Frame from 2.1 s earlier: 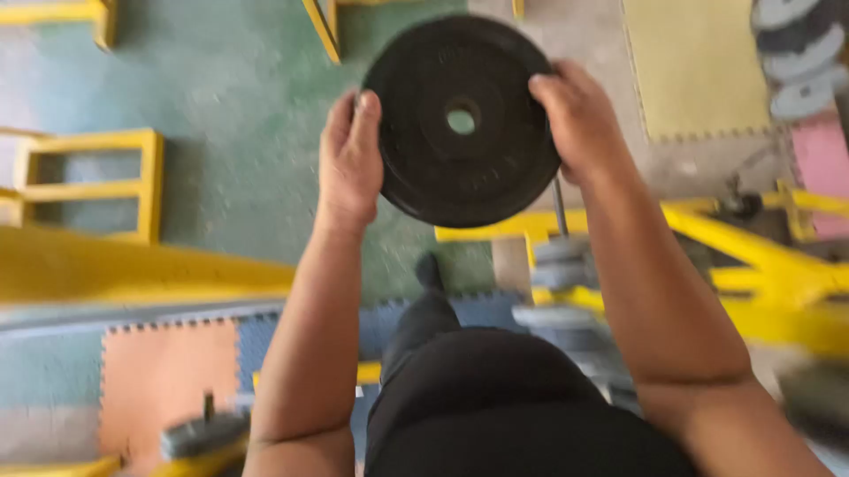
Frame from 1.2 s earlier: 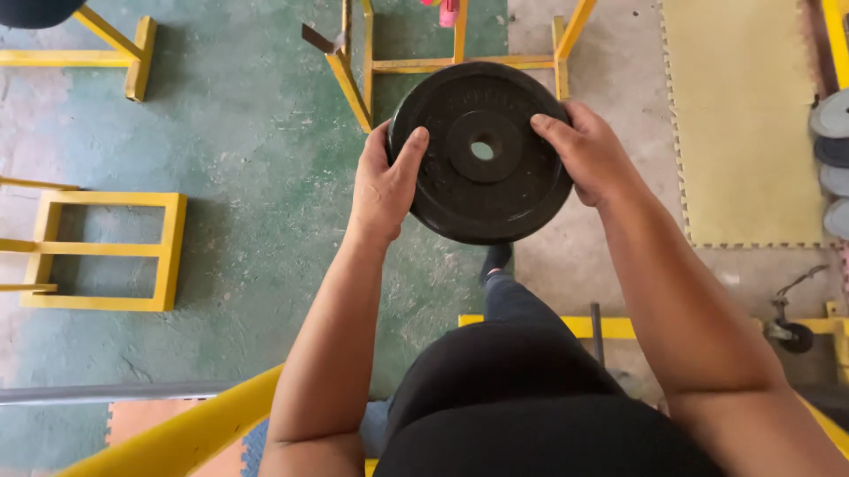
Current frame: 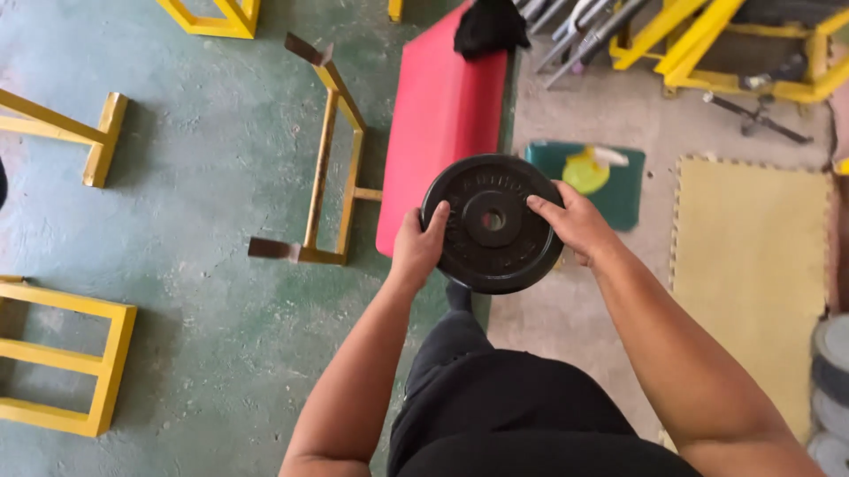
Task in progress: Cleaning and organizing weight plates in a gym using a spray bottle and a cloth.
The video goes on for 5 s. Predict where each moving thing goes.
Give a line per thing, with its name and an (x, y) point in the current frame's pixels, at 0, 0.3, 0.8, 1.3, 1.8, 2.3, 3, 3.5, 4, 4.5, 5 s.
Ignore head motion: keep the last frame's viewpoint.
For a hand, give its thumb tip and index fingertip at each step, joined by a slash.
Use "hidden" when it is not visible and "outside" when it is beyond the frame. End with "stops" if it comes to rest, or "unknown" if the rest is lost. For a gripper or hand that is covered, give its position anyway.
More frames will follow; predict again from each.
black 10 lb weight plate: (494, 223) (477, 171) (469, 159) (470, 154) stops
yellow spray bottle: (588, 168) (588, 168) (588, 168) (588, 168) (587, 174) (590, 196) (566, 215) (594, 186) (618, 164) (589, 163) (586, 166)
left hand: (444, 205)/(432, 214) (429, 169)/(418, 183) (429, 163)/(416, 190) (476, 152)/(433, 140) (575, 162)/(529, 133) (639, 219)/(572, 187) (614, 215)/(558, 217) (646, 187)/(592, 183) (646, 188)/(596, 150) (621, 176)/(586, 148) (635, 111)/(603, 88)
right hand: (531, 196)/(534, 186) (501, 132)/(506, 120) (497, 124)/(498, 70) (569, 123)/(549, 96) (602, 161)/(597, 150) (610, 167)/(571, 150) (508, 207)/(497, 187) (546, 156)/(534, 143) (642, 147)/(618, 143) (614, 155)/(609, 141) (532, 60)/(513, 6)

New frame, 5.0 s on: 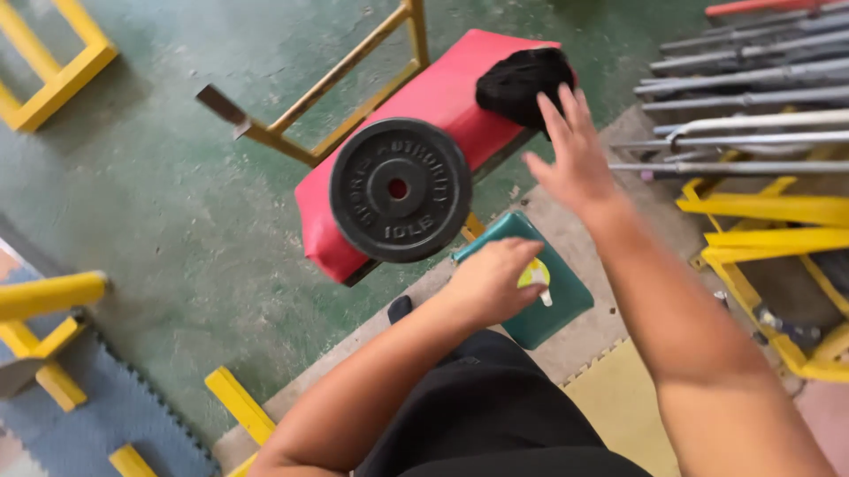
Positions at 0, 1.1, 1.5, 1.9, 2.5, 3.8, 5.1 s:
black 10 lb weight plate: (399, 189) (423, 185) (424, 186) (414, 187) (414, 181) (400, 185) (400, 189)
black cloth: (524, 86) (358, 223) (360, 191) (434, 160) (363, 155) (428, 173) (438, 168)
left hand: (542, 292)/(541, 245) (347, 160)/(352, 154) (334, 156)/(357, 169) (343, 174)/(335, 156) (314, 171)/(341, 190) (395, 273)/(320, 179) (393, 276)/(314, 185)
right hand: (529, 157)/(550, 93) (369, 267)/(358, 236) (351, 228)/(343, 198) (418, 205)/(413, 176) (370, 181)/(361, 156) (440, 214)/(429, 186) (454, 204)/(440, 187)

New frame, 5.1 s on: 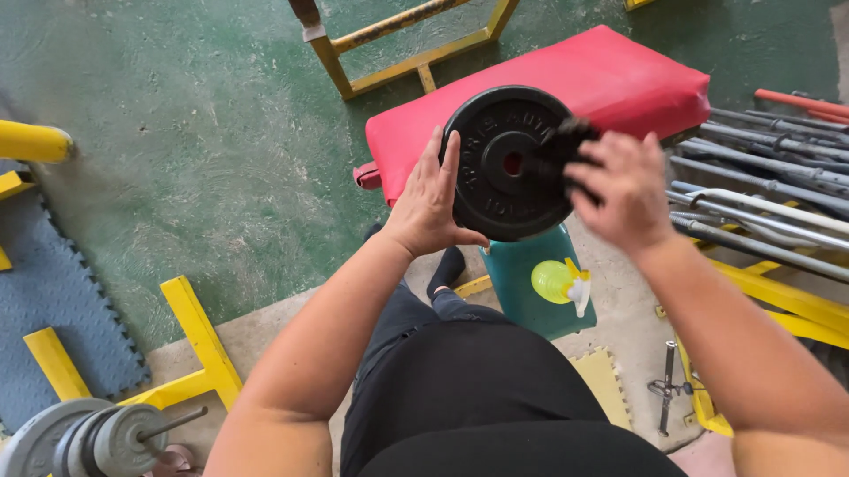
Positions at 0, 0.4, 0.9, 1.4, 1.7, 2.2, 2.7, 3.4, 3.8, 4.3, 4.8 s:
black cloth: (564, 156) (468, 125) (569, 134) (527, 124) (528, 194) (522, 126) (487, 165) (485, 97) (475, 166) (542, 113) (502, 196)
left hand: (486, 249)/(449, 130) (484, 246)/(449, 129) (484, 248)/(449, 129) (484, 248)/(454, 130) (483, 246)/(456, 130) (483, 248)/(453, 131) (485, 243)/(448, 129) (484, 245)/(451, 133) (470, 215)/(445, 132) (484, 247)/(458, 135) (484, 248)/(451, 135)
right hand: (572, 198)/(568, 176) (469, 161)/(469, 140) (577, 172)/(573, 153) (533, 153)/(527, 129) (530, 225)/(526, 203) (531, 152)/(529, 131) (478, 195)/(468, 170) (484, 131)/(468, 106) (465, 219)/(451, 179) (561, 136)/(547, 104) (524, 239)/(503, 212)

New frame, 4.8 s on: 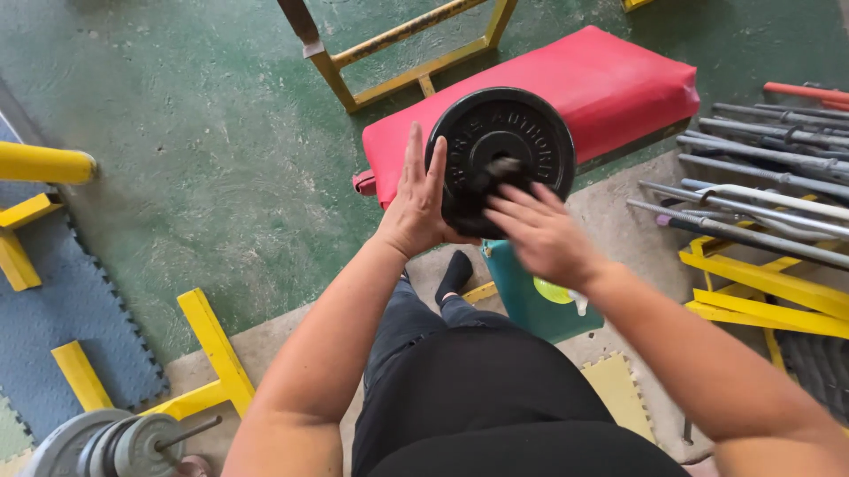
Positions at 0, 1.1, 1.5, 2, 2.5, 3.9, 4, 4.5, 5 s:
black 10 lb weight plate: (500, 162) (499, 164) (500, 163) (499, 164) (500, 163) (500, 170) (506, 175) (544, 173) (515, 154)
black cloth: (491, 195) (513, 132) (525, 155) (476, 172) (520, 101) (502, 247) (500, 250) (610, 155) (608, 148)
left hand: (476, 247)/(435, 137) (473, 247)/(440, 138) (473, 248)/(439, 138) (462, 234)/(433, 135) (474, 249)/(435, 137) (488, 75)/(469, 112) (496, 74)/(472, 122) (464, 50)/(515, 66) (475, 113)/(473, 84)
right hand: (514, 237)/(492, 210) (518, 175)/(502, 142) (533, 208)/(508, 180) (459, 222)/(456, 191) (528, 125)/(533, 83) (536, 213)/(497, 202) (537, 216)/(496, 204) (625, 172)/(607, 127) (619, 156)/(599, 127)

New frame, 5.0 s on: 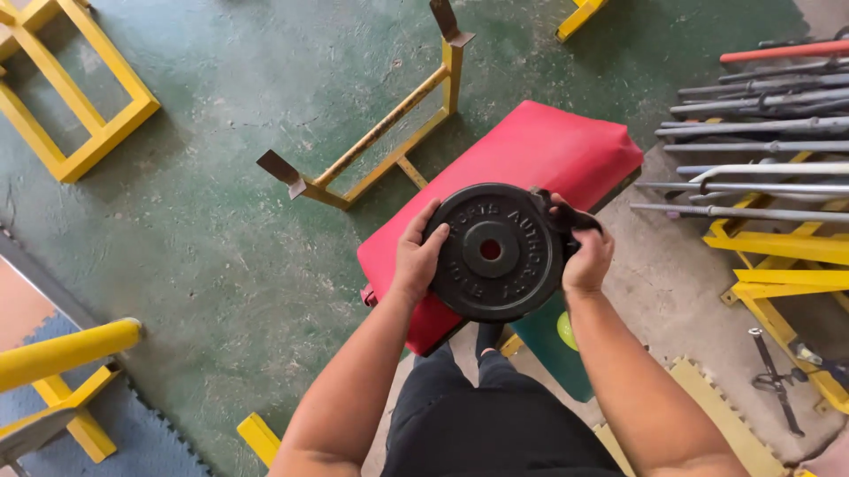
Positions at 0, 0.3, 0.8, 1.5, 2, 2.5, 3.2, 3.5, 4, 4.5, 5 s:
black cloth: (573, 225) (597, 216) (475, 245) (541, 247) (460, 222) (467, 288) (547, 274) (513, 278) (490, 280) (505, 294) (532, 214)
left hand: (446, 227)/(437, 201) (449, 232)/(438, 204) (429, 237)/(432, 218) (417, 235)/(433, 217) (402, 235)/(433, 217) (396, 237)/(431, 218) (438, 237)/(429, 218) (433, 239)/(428, 221) (417, 249)/(431, 229) (436, 251)/(437, 232) (424, 252)/(408, 229)
right hand: (584, 231)/(558, 209) (609, 222)/(613, 201) (464, 292)/(458, 255) (533, 285)/(528, 249) (460, 243)/(461, 208) (471, 333)/(456, 300) (541, 305)/(549, 281) (493, 307)/(490, 281) (479, 334)/(471, 306) (480, 333)/(476, 311) (523, 237)/(527, 220)

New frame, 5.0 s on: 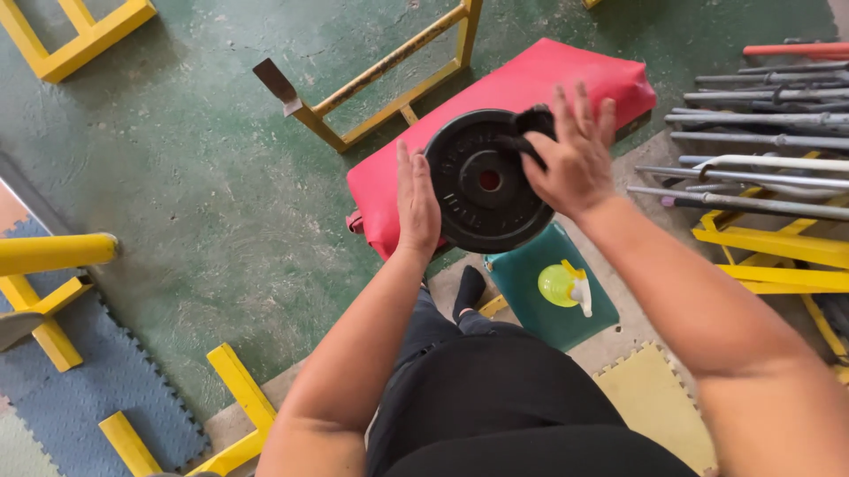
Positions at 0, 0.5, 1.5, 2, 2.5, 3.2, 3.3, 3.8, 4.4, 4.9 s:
black cloth: (536, 134) (483, 204) (525, 130) (471, 197) (496, 118) (540, 187) (539, 168) (491, 205) (519, 187) (463, 179)
left hand: (419, 160)/(405, 139) (402, 163)/(406, 142) (473, 249)/(414, 160) (408, 186)/(375, 156) (476, 255)/(419, 166) (446, 196)/(413, 157) (445, 197)/(413, 158) (444, 199)/(415, 158) (444, 198)/(417, 159) (441, 197)/(401, 158)
right hand: (523, 158)/(529, 140) (486, 249)/(478, 226) (528, 157)/(532, 119) (443, 241)/(424, 210) (485, 101)/(490, 89) (527, 247)/(507, 216) (526, 225)/(508, 191) (467, 246)/(454, 207) (489, 227)/(478, 190) (449, 233)/(431, 198)

